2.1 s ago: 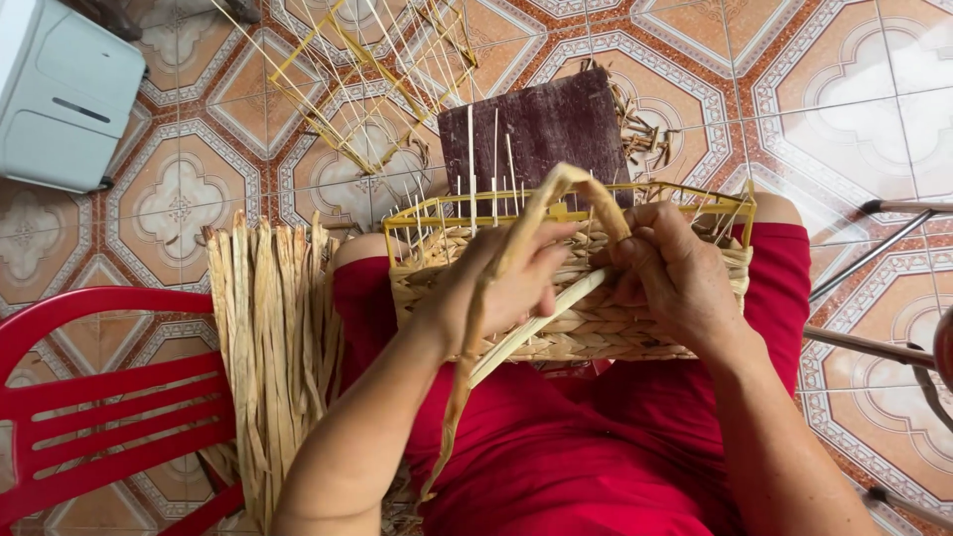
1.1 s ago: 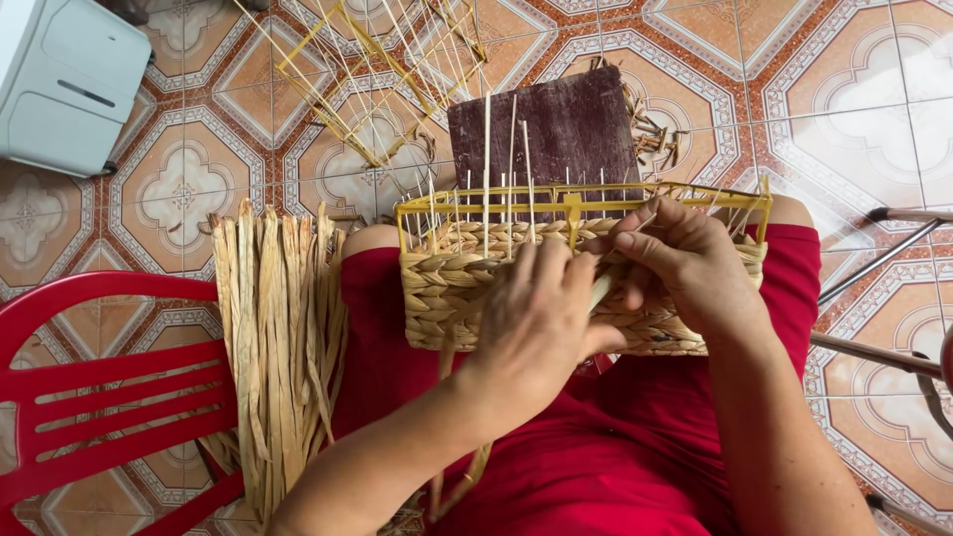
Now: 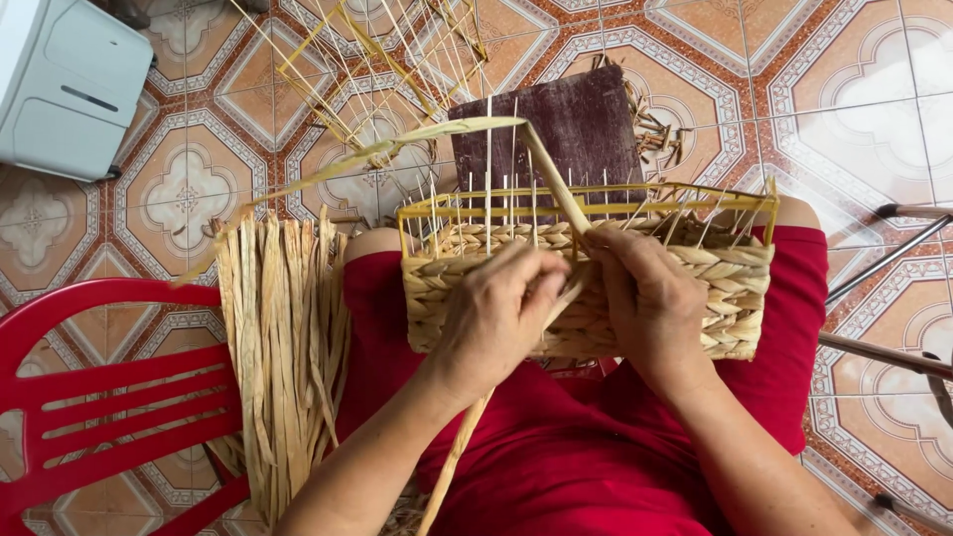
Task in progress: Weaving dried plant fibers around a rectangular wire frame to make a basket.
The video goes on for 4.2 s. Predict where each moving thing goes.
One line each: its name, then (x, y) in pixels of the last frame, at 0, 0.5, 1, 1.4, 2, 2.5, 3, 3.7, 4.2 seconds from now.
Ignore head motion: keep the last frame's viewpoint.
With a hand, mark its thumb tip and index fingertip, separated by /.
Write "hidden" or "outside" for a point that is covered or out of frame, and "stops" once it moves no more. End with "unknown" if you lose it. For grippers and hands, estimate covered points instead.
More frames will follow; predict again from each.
thick tan fiber strand: (472, 417) (510, 401) (510, 401) (510, 401) (510, 401) (510, 401) (510, 401) (456, 463) (443, 279)
pale tapered fiber strand: (410, 137) (683, 132) (757, 190) (539, 234) (505, 267) (359, 334) (359, 334) (359, 334) (384, 360)
left hand: (560, 281)/(554, 276) (554, 235)/(560, 242) (521, 257)/(515, 245) (494, 239)/(505, 240) (461, 266)/(464, 264) (366, 316)/(357, 286) (397, 319)/(422, 293) (551, 321)/(551, 268) (485, 229)/(519, 240)
right hand: (601, 249)/(601, 231) (584, 276)/(577, 252) (718, 267)/(708, 246) (739, 258)/(723, 236) (728, 265)/(718, 249) (803, 265)/(813, 240) (756, 271)/(760, 234) (673, 243)/(616, 223) (576, 250)/(574, 229)

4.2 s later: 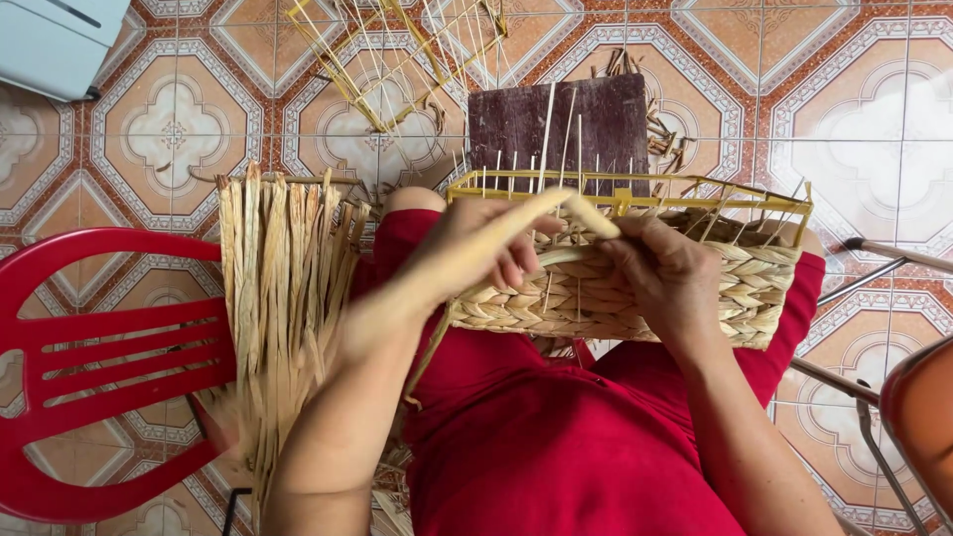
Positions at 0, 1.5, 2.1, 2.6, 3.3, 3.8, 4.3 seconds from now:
thick tan fiber strand: (469, 256) (397, 241) (385, 208) (390, 253) (375, 236) (451, 111) (540, 135)
pale tapered fiber strand: (441, 328) (426, 373) (497, 276) (582, 280) (368, 183) (306, 257) (447, 348)
left hand: (534, 211)/(560, 227) (537, 261)/(552, 237) (550, 221)/(566, 224) (560, 249)/(573, 212) (534, 241)/(534, 222) (550, 240)/(522, 217) (552, 249)/(550, 245)
right hand: (610, 244)/(611, 224) (694, 206)/(660, 202) (580, 233)/(583, 224) (571, 225)/(565, 236) (592, 211)/(592, 204) (561, 225)/(565, 214) (563, 229)/(559, 225)

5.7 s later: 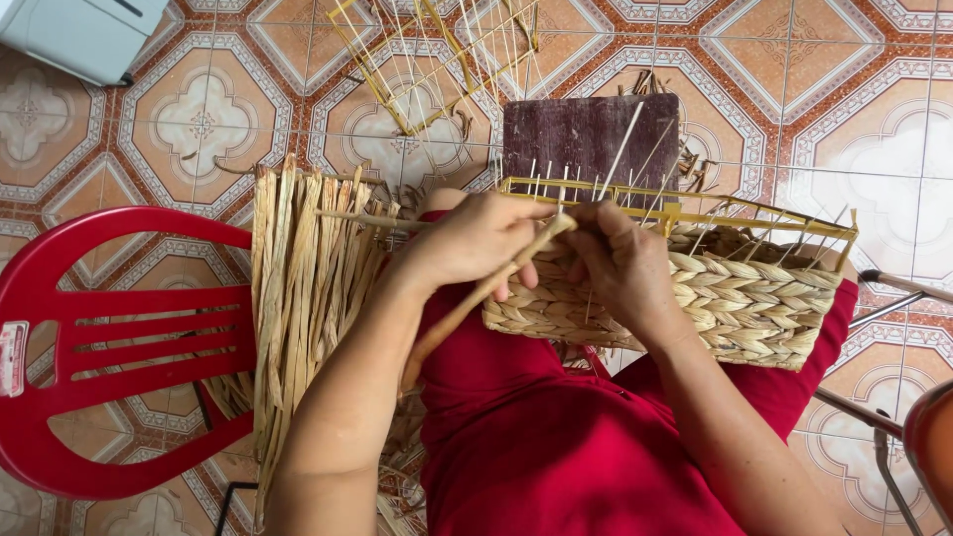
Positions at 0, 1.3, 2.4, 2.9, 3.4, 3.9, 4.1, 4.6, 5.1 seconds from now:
thick tan fiber strand: (479, 295) (380, 270) (419, 208) (392, 242) (484, 241) (469, 275) (463, 288) (462, 285) (471, 305)
pale tapered fiber strand: (387, 222) (399, 242) (361, 251) (382, 283) (422, 219) (463, 155) (442, 147) (505, 153) (529, 195)
left hand: (539, 216)/(560, 218) (508, 253)/(517, 228) (502, 229)/(495, 197) (511, 275)/(500, 234) (462, 246)/(459, 244) (499, 259)/(491, 250) (489, 232)/(492, 223) (491, 217)/(506, 200) (484, 224)/(486, 205)
right hand: (569, 234)/(564, 223) (615, 207)/(594, 213) (541, 237)/(527, 226) (550, 211)/(543, 215) (512, 258)/(506, 218) (525, 225)/(526, 212) (529, 242)/(520, 216) (509, 257)/(515, 230) (641, 260)/(627, 246)

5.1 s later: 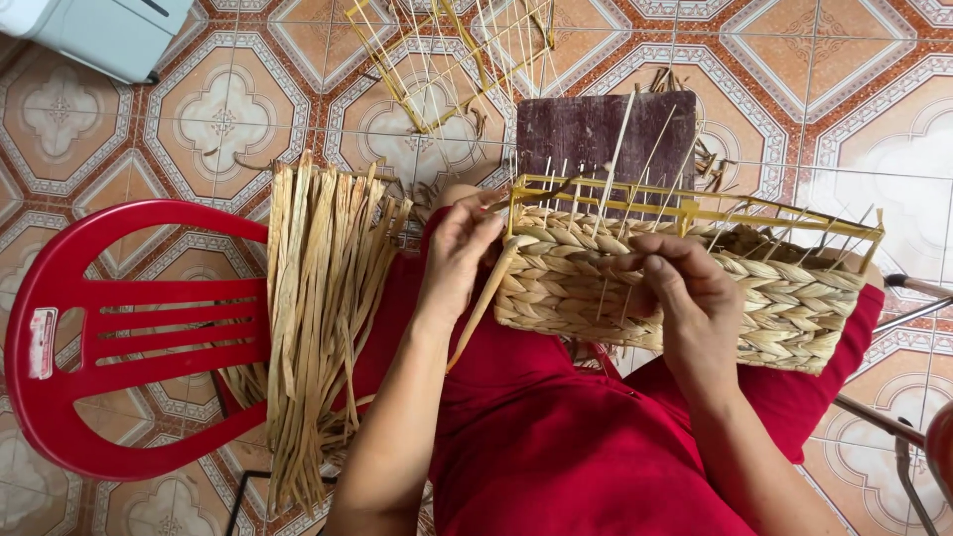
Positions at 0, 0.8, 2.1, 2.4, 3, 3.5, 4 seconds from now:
woven basket on yellow wire frame: (682, 278) (678, 276) (695, 267) (684, 246) (684, 348) (673, 383) (663, 377)
thick tan fiber strand: (482, 302) (482, 302) (508, 216) (711, 153) (831, 337) (765, 346) (905, 373)
pale tapered fiber strand: (543, 194) (432, 209) hidden (483, 158) (669, 411) (662, 417) (658, 427)
left hand: (498, 221)/(500, 203) (438, 216)/(454, 215) (475, 192)/(488, 176) (451, 155)/(462, 122) (556, 350)/(534, 281) (660, 447)/(645, 417) (806, 444)/(774, 424)
right hand: (656, 260)/(642, 245) (640, 210)/(647, 216) (520, 210)/(542, 200) (865, 231)/(912, 229) (832, 381)/(857, 359) (823, 410)/(835, 401) (836, 403)/(833, 403)

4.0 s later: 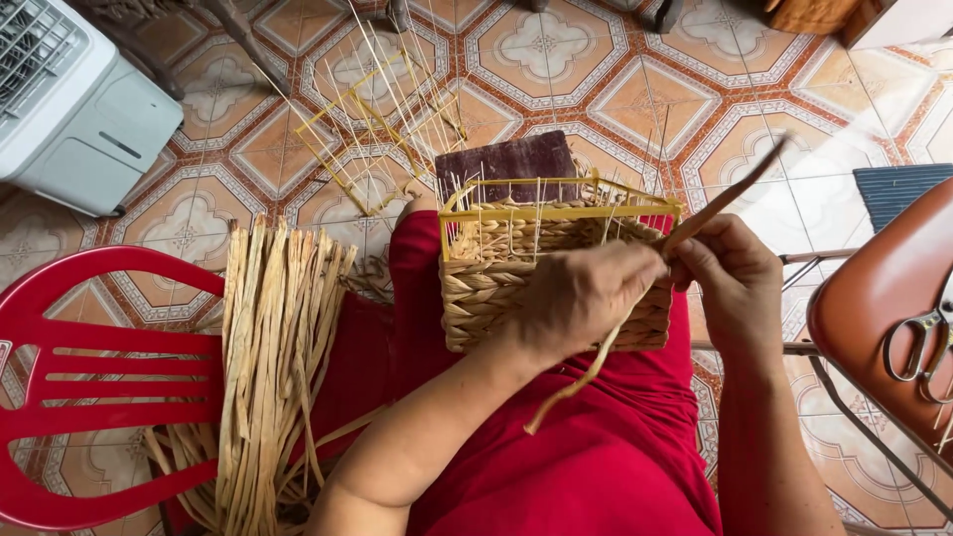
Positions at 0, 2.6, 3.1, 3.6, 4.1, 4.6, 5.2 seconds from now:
woven basket on yellow wire frame: (557, 268) hidden hidden (550, 250) (558, 266) stops
thick tan fiber strand: (715, 205) hidden hidden (594, 238) (570, 252) stops
pale tapered fiber strand: (599, 362) hidden hidden (571, 314) (634, 305) stops
long flat fiber strand: hidden (284, 298) (206, 294) (294, 291) (471, 286) (503, 338) (530, 347)
left hand: (657, 268)/(640, 270) (300, 256)/(299, 245) (77, 131)/(86, 133) unknown

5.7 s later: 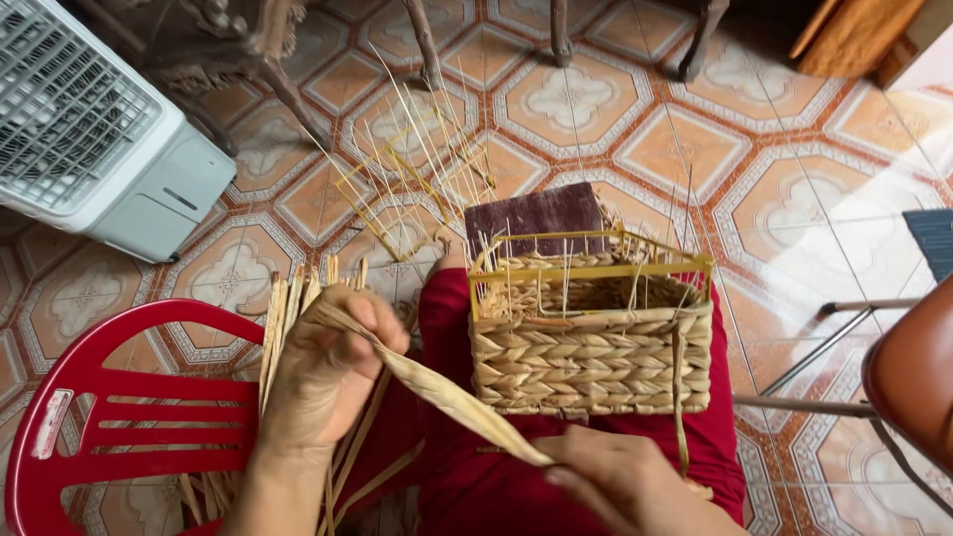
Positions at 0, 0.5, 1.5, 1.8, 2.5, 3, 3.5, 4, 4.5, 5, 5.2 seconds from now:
thick tan fiber strand: (596, 319) (596, 319) (586, 319) (583, 319) (628, 324) (621, 335) (614, 346) (607, 357) (598, 358) hidden hidden
pale tapered fiber strand: (679, 395) (679, 395) (677, 424) (637, 471) (604, 282) (634, 327) (656, 330) (609, 325) (575, 328) (565, 333) hidden
long flat fiber strand: (439, 390) (445, 402) (454, 422) (482, 399) (523, 400) (387, 452) (489, 421) (591, 390) (548, 409) (467, 438) (419, 437)
right hand: (569, 473)/(553, 455) (774, 317)/(757, 288) (692, 352)/(692, 340) (690, 310)/(692, 300) (669, 321)/(674, 308) (680, 325)/(683, 311) (693, 320)/(688, 310) (657, 333)/(661, 313) (664, 316)/(670, 312) (665, 312)/(671, 306) (692, 309)/(686, 299)

